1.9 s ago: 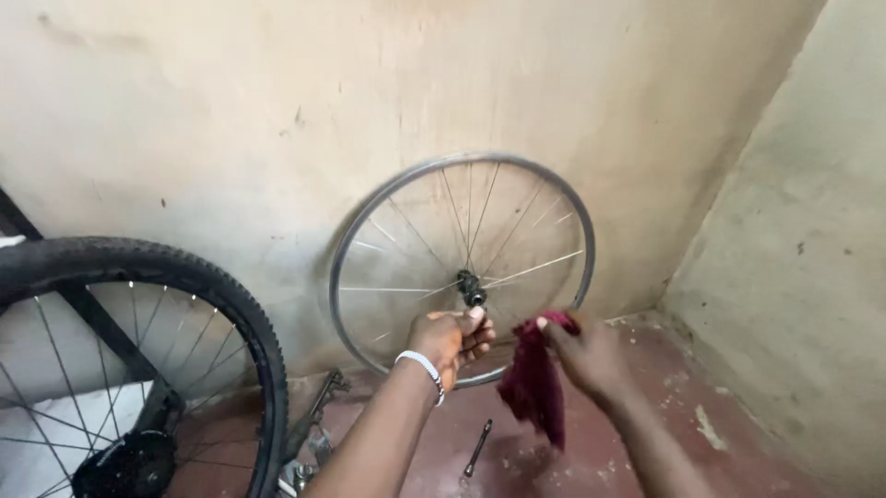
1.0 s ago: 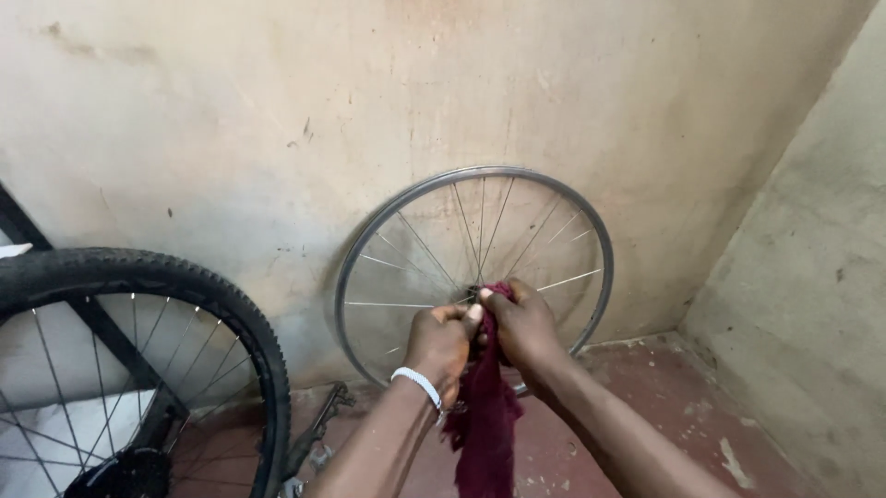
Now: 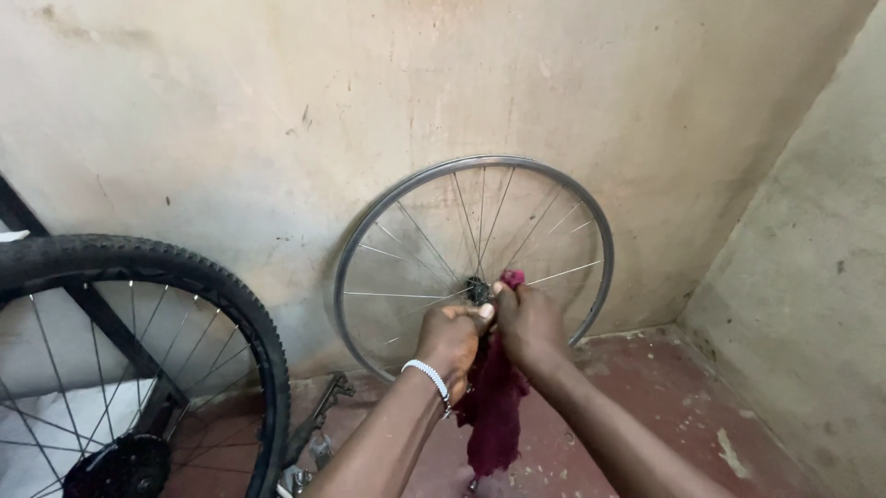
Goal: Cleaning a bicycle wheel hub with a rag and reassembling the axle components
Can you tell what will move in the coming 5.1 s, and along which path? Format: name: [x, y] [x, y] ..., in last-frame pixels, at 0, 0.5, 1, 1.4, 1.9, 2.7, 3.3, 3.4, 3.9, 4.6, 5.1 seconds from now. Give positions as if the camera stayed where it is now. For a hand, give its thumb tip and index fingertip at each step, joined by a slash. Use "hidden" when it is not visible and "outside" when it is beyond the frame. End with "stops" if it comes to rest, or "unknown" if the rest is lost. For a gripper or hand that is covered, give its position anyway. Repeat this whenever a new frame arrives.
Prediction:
maroon rag: [494, 401] [482, 402] [489, 394] [478, 417] [488, 396] [483, 394] [486, 389] [475, 390] [497, 405] [473, 386] [515, 413]
small dark axle cone nut: hidden [489, 317] hidden hidden hidden [489, 303] [476, 300] [479, 302] [490, 307] hidden hidden
left hand: [492, 313]/[490, 313] [480, 319]/[479, 304] [470, 312]/[477, 311] [492, 331]/[490, 318] [473, 306]/[476, 309] [480, 299]/[488, 313] [463, 297]/[472, 300] [469, 295]/[476, 297] [492, 297]/[495, 301] [471, 293]/[485, 293] [472, 298]/[479, 304]
right hand: [488, 290]/[497, 318] [514, 291]/[499, 316] [487, 299]/[469, 308] [491, 305]/[502, 335] [485, 305]/[476, 313] [492, 305]/[493, 324] [494, 300]/[490, 300] [484, 306]/[476, 307] [492, 291]/[494, 307] [470, 296]/[471, 294] [490, 290]/[483, 296]

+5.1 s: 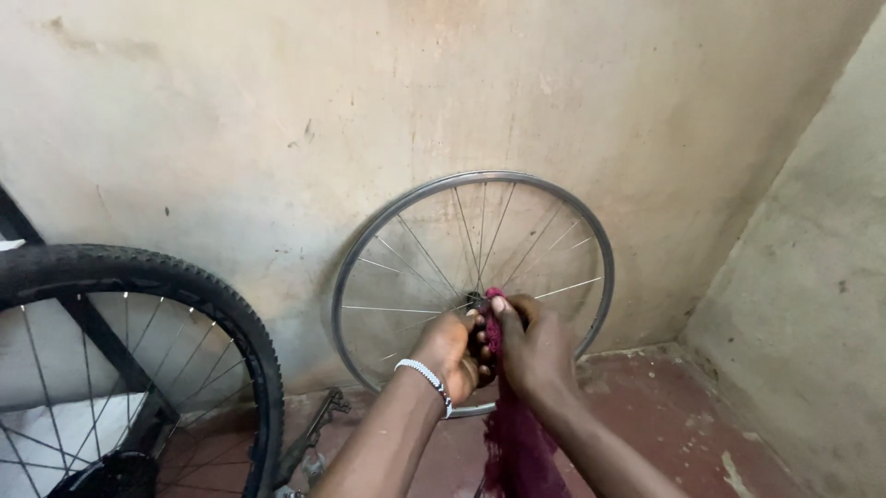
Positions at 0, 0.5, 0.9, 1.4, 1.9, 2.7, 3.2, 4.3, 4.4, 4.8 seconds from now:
maroon rag: [518, 432] [483, 413] [539, 424] [453, 424] [506, 443] [498, 423] [499, 412] [502, 440] [497, 438] [518, 414]
left hand: [474, 312]/[481, 318] [490, 317]/[488, 333] [472, 299]/[481, 320] [462, 304]/[465, 318] [470, 298]/[474, 313] [480, 319]/[472, 324] [468, 333]/[475, 327] [504, 359]/[508, 352] [498, 364]/[501, 349] [471, 322]/[477, 324]
right hand: [492, 304]/[485, 311] [501, 309]/[499, 312] [516, 299]/[528, 299] [476, 332]/[475, 319] [477, 331]/[482, 322] [495, 312]/[498, 313] [476, 331]/[470, 317] [502, 338]/[506, 356] [512, 338]/[510, 349] [518, 321]/[519, 342]

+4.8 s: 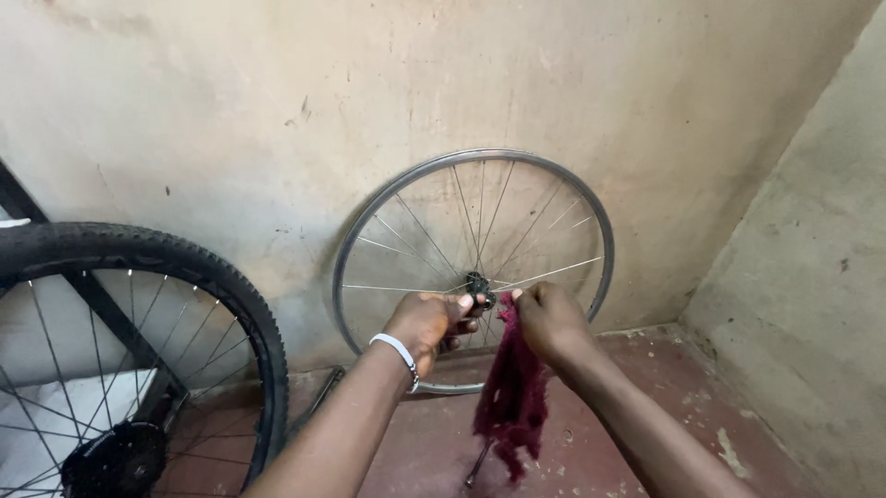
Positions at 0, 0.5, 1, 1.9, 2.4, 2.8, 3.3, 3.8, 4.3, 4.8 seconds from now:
maroon rag: [514, 390] [497, 409] [501, 408] [495, 399] [491, 414] [490, 393] [478, 425] [484, 404] [485, 411] [501, 397]
small dark axle cone nut: [478, 306] [476, 299] hidden hidden [487, 309] [491, 310] [497, 312] [503, 314] [496, 311] [490, 308]
left hand: [467, 300]/[473, 303] [472, 298]/[469, 304] [473, 307]/[475, 313] [480, 331]/[494, 337] [482, 299]/[486, 304] [480, 301]/[476, 304] [492, 320]/[494, 318] [499, 312]/[501, 314] [497, 306]/[488, 307] [484, 306]/[478, 311]
right hand: [514, 299]/[515, 320] [490, 310]/[492, 303] [481, 313]/[481, 315] [478, 302]/[487, 311] [511, 295]/[505, 311] [483, 302]/[489, 301] [492, 312]/[497, 330] [503, 337]/[491, 332] [496, 300]/[502, 307] [496, 313]/[500, 314]

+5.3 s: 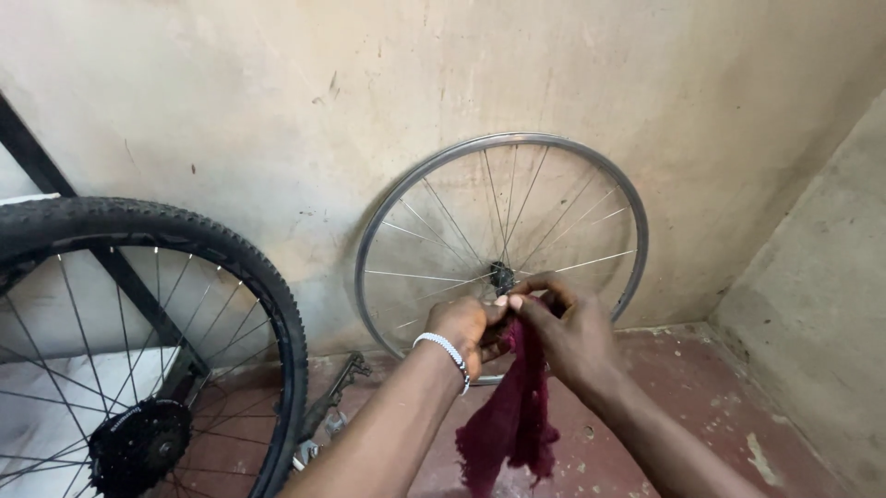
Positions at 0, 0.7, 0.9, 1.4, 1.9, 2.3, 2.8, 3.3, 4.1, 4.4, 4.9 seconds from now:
maroon rag: [514, 408] [518, 414] [517, 412] [528, 399] [530, 402] [524, 396] [564, 456] [551, 454] [623, 447] [623, 447] [555, 438]
small dark axle cone nut: hidden hidden hidden [529, 299] [521, 296] [511, 303] hidden hidden hidden hidden hidden
small dark hub ring: hidden hidden hidden hidden hidden hidden hidden hidden [482, 325] [469, 335] [466, 374]
left hand: [509, 306]/[492, 304] [495, 315]/[502, 315] [518, 317]/[515, 308] [516, 294]/[517, 293] [516, 295]/[509, 301] [513, 303]/[516, 312] [474, 320]/[478, 331] [455, 388]/[448, 392] [465, 343]/[478, 322] [462, 360]/[474, 340] [454, 375]/[462, 360]
right hand: [511, 305]/[511, 296] [519, 315]/[514, 307] [525, 306]/[527, 299] [539, 315]/[541, 320] [528, 304]/[533, 299] [535, 315]/[538, 310] [547, 378]/[547, 382] [553, 387]/[546, 396] [523, 397]/[521, 383] [539, 394]/[530, 384] [563, 439]/[579, 424]

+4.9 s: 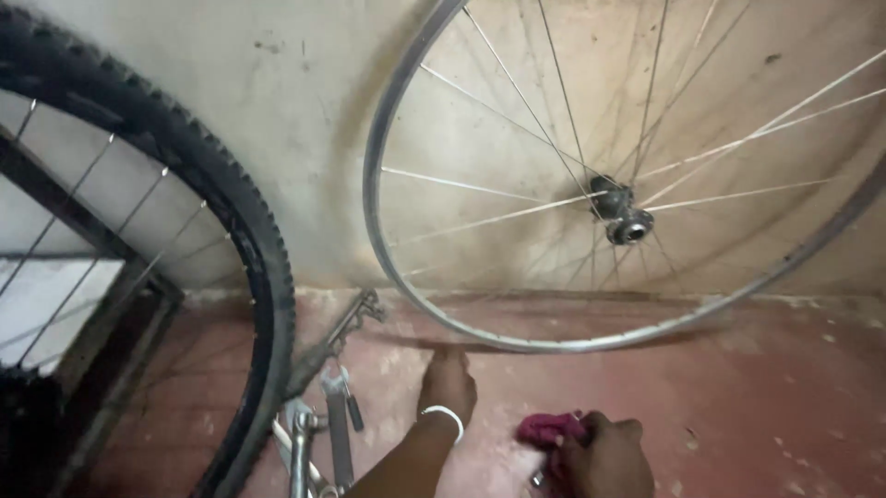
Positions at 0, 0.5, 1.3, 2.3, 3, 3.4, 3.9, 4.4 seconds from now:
maroon rag: [556, 443] [535, 455] [494, 396] [485, 401] [481, 366] [488, 420] [495, 380] [495, 406]
small dark hub ring: [467, 380] [465, 416] hidden hidden hidden hidden [476, 326] [484, 318]
left hand: [456, 382]/[463, 367] [456, 418]/[465, 407] [471, 345]/[468, 331] [508, 309]/[497, 311] [464, 305]/[462, 313] [478, 302]/[480, 310] [491, 297]/[484, 316] [469, 285]/[470, 308]
right hand: [564, 443]/[579, 428] [556, 427]/[568, 438] [478, 321]/[474, 321] [499, 305]/[497, 323] [467, 324]/[470, 328] [456, 352]/[461, 330] [504, 340]/[489, 318] [484, 304]/[485, 316]

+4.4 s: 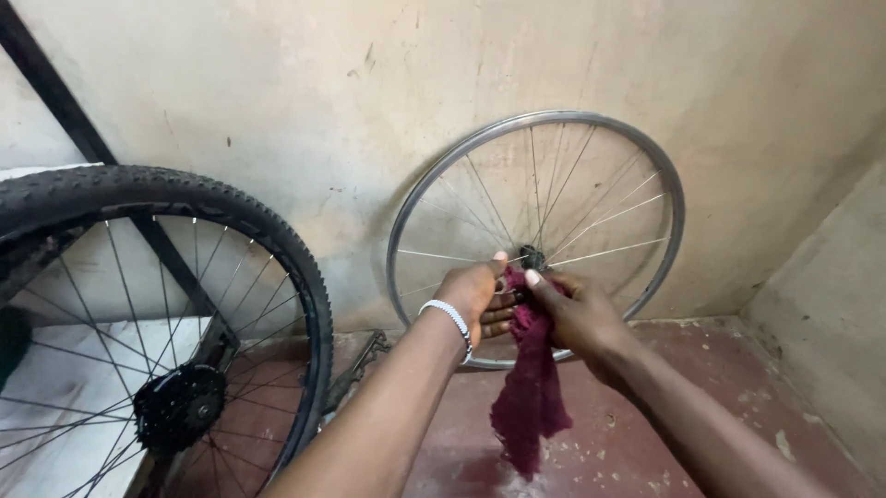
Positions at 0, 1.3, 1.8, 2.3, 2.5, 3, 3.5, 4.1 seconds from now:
maroon rag: [530, 380] [514, 357] [530, 392] [540, 397] [552, 397] [518, 389] [546, 372] [521, 389]
left hand: [505, 260]/[504, 284] [507, 254]/[501, 276] [520, 279]/[509, 274] [501, 285]/[512, 282] [504, 287]/[512, 283] [515, 286]/[500, 283] [508, 285]/[499, 283] [519, 281]/[505, 279]
right hand: [522, 279]/[521, 292] [530, 276]/[529, 281] [508, 301]/[515, 299] [522, 315]/[524, 298] [515, 316]/[516, 298] [510, 303]/[513, 292] [530, 286]/[543, 279] [530, 294]/[528, 282]

